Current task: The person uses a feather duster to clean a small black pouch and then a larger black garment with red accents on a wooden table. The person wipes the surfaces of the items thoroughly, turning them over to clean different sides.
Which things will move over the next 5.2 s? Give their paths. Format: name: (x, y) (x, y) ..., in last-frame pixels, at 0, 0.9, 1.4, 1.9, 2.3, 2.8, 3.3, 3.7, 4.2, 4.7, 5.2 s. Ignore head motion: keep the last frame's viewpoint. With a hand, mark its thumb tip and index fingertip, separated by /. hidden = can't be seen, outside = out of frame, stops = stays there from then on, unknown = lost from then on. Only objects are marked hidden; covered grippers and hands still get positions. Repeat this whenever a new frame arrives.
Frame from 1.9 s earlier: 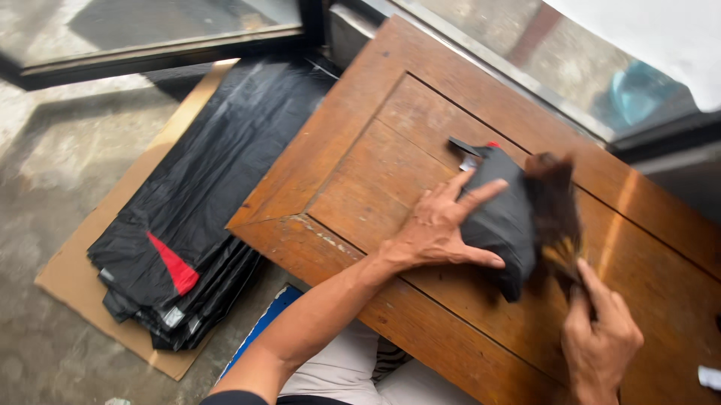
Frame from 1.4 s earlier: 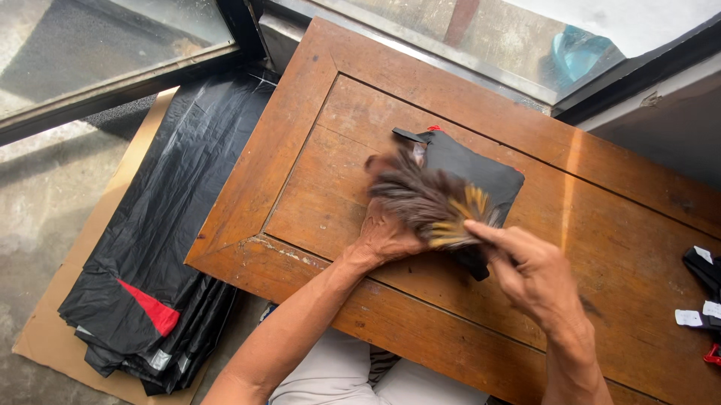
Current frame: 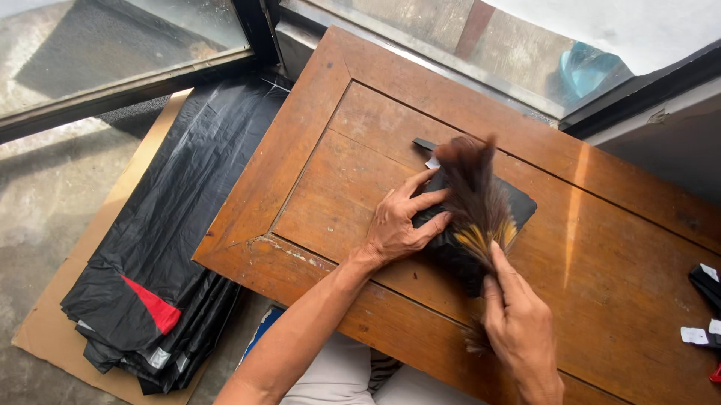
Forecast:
brown feather duster: (479, 219) (472, 235) (412, 235) (463, 224) (413, 239) (518, 255) (482, 240) (498, 237) (466, 221) (523, 236) (479, 241)
small black pouch with red zipper: (473, 219) (447, 205) (462, 208) (454, 214) (461, 213) (461, 210) (451, 206) (446, 214) (462, 217) (459, 217) (438, 206)
left hand: (447, 219)/(451, 195) (428, 212)/(414, 169) (396, 167)/(437, 166) (388, 177)/(417, 168) (389, 177)/(420, 169) (446, 209)/(424, 173) (448, 219)/(427, 175) (438, 224)/(435, 178) (434, 235)/(444, 186) (440, 235)/(443, 178) (435, 216)/(438, 178)
right hand: (491, 285)/(497, 244) (450, 320)/(464, 283) (429, 327)/(432, 286) (460, 308)/(462, 275) (430, 323)/(434, 293) (501, 325)/(505, 305) (468, 333)/(480, 305) (494, 326)/(504, 303) (487, 324)/(491, 297) (493, 329)/(507, 306) (464, 329)/(482, 306)

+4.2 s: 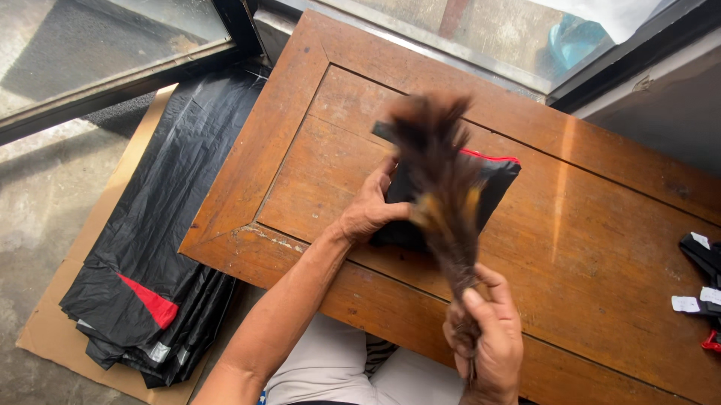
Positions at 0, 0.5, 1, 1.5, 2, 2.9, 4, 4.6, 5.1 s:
brown feather duster: (444, 202) (500, 214) (459, 223) (411, 235) (461, 221) (421, 235) (535, 133) (476, 186) (466, 227)
small black pouch with red zipper: (445, 200) (440, 201) (420, 190) (439, 191) (424, 198) (449, 189) (450, 184) (428, 198) (445, 168)
left hand: (413, 218)/(421, 169) (418, 217)/(420, 161) (412, 198)/(416, 161) (397, 164)/(409, 162) (391, 171)/(415, 169) (426, 190)/(423, 165) (427, 188)/(434, 164) (419, 142)/(435, 144) (411, 136)/(430, 153)
right hand: (467, 304)/(472, 277) (473, 308)/(487, 285) (446, 310)/(464, 287) (415, 321)/(424, 294) (448, 321)/(458, 290) (452, 323)/(452, 288) (596, 206)/(583, 181) (558, 243)/(537, 212) (557, 251)/(530, 230)

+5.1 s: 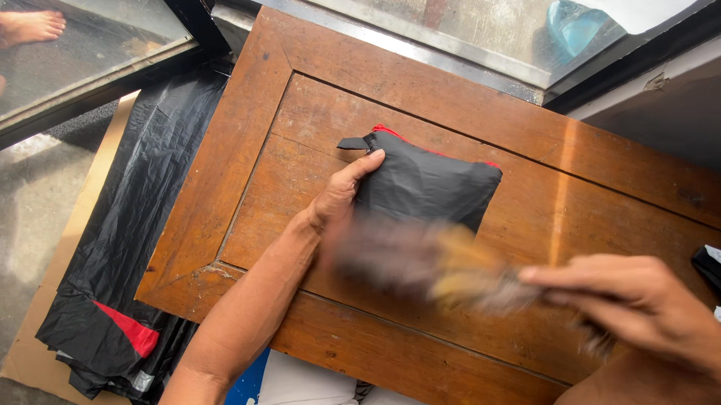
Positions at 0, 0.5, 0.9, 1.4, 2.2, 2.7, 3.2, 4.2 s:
brown feather duster: (451, 270) (460, 221) (438, 305) (466, 122) (432, 231) (432, 287) (471, 154) (527, 246)
small black pouch with red zipper: (426, 197) (413, 221) (413, 209) (401, 264) (391, 221) (390, 189) (407, 193) (450, 225)
left hand: (384, 161)/(408, 178) (379, 158)/(401, 173) (368, 156)/(401, 162) (417, 193)/(438, 210) (338, 160)/(364, 167) (353, 145)/(409, 154) (350, 142)/(418, 149) (426, 226)/(433, 205)
right hand: (557, 304)/(525, 277) (554, 292)/(527, 261) (545, 311)/(510, 289) (458, 268)/(464, 254) (523, 280)/(493, 251) (521, 303)/(487, 269) (520, 236)/(514, 201) (444, 275)/(498, 211)

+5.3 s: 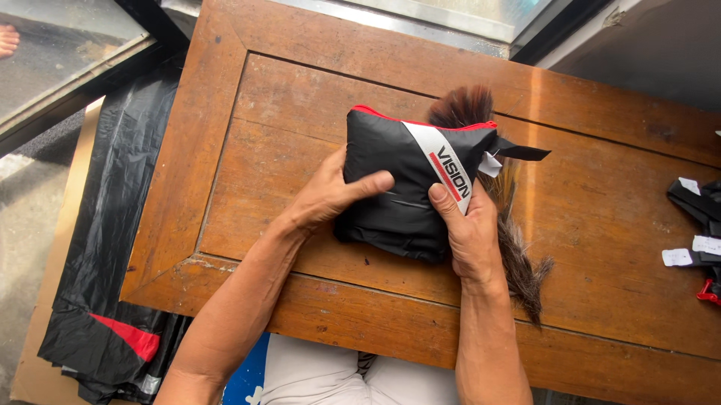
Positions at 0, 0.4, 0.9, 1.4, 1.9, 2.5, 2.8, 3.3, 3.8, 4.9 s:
brown feather duster: (502, 191) (502, 191) (502, 191) (502, 191) (502, 191) (502, 191) (502, 191) (502, 191) (502, 191) (145, 187)
small black pouch with red zipper: (411, 182) (412, 218) (512, 371) outside outside outside outside outside outside hidden
left hand: (389, 181)/(385, 151) (391, 192)/(389, 168) (542, 383)/(537, 338) outside outside outside outside outside (376, 295)/(381, 251) (52, 208)/(67, 179)
right hand: (433, 180)/(440, 184) (456, 225)/(461, 208) outside/(650, 399) outside outside outside (534, 369)/(524, 377) (460, 400)/(475, 402) unknown

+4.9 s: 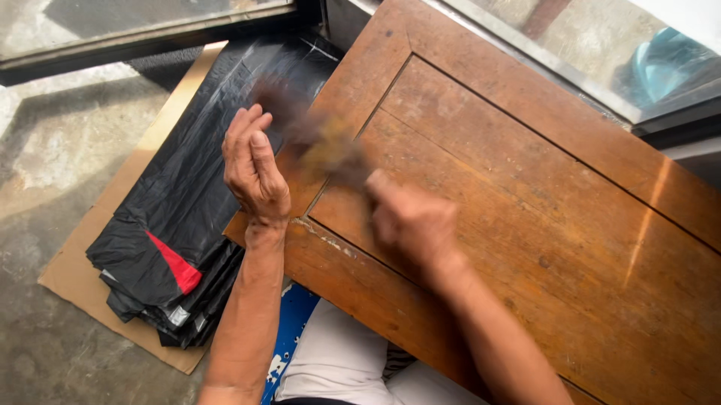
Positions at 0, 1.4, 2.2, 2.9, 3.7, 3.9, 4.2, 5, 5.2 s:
brown feather duster: (327, 149) hidden hidden hidden hidden (706, 363) stops
long black garment with red accent: (208, 180) (208, 180) (208, 180) (180, 223) outside outside (286, 203) (547, 237) (556, 229)
left hand: (262, 141)/(276, 120) (361, 194)/(350, 160) (203, 244)/(228, 243) (183, 315)/(187, 304) outside outside (164, 259)/(158, 222) (359, 202)/(353, 191) (365, 199)/(361, 179)

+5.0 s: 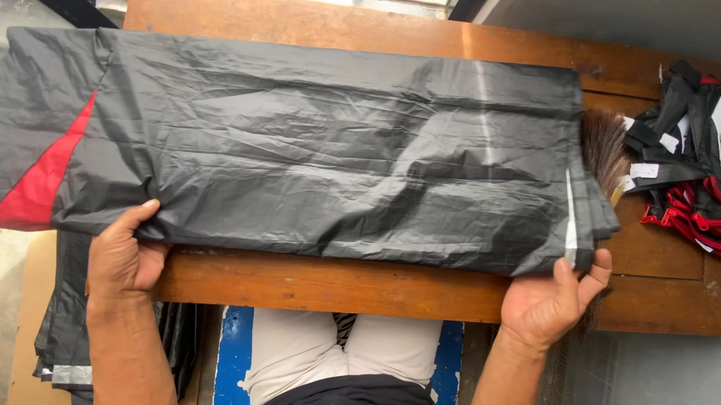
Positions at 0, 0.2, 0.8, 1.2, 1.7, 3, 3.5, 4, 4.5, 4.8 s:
brown feather duster: (608, 174) (608, 174) (591, 192) (405, 187) (467, 87) (505, 152) (397, 178) (549, 186) (545, 178) (450, 169)
long black garment with red accent: (304, 152) (309, 141) (305, 145) (297, 132) (297, 132) (297, 132) (297, 150) (295, 151) (326, 149) (324, 142)
left hand: (158, 205)/(145, 197) (149, 200)/(143, 183) (170, 230)/(109, 237) (342, 267)/(337, 210) (352, 256)/(348, 204) (395, 198)/(386, 167) (369, 198)/(359, 146) (382, 186)/(377, 140) (429, 181)/(424, 134) (388, 176)/(378, 130)
right hand: (556, 266)/(599, 256) (548, 251)/(597, 247) (581, 265)/(608, 244) (463, 252)/(457, 233) (463, 174)/(472, 145) (494, 229)/(511, 197) (427, 252)/(435, 219) (538, 232)/(546, 209) (535, 239)/(538, 215) (452, 243)/(456, 216)

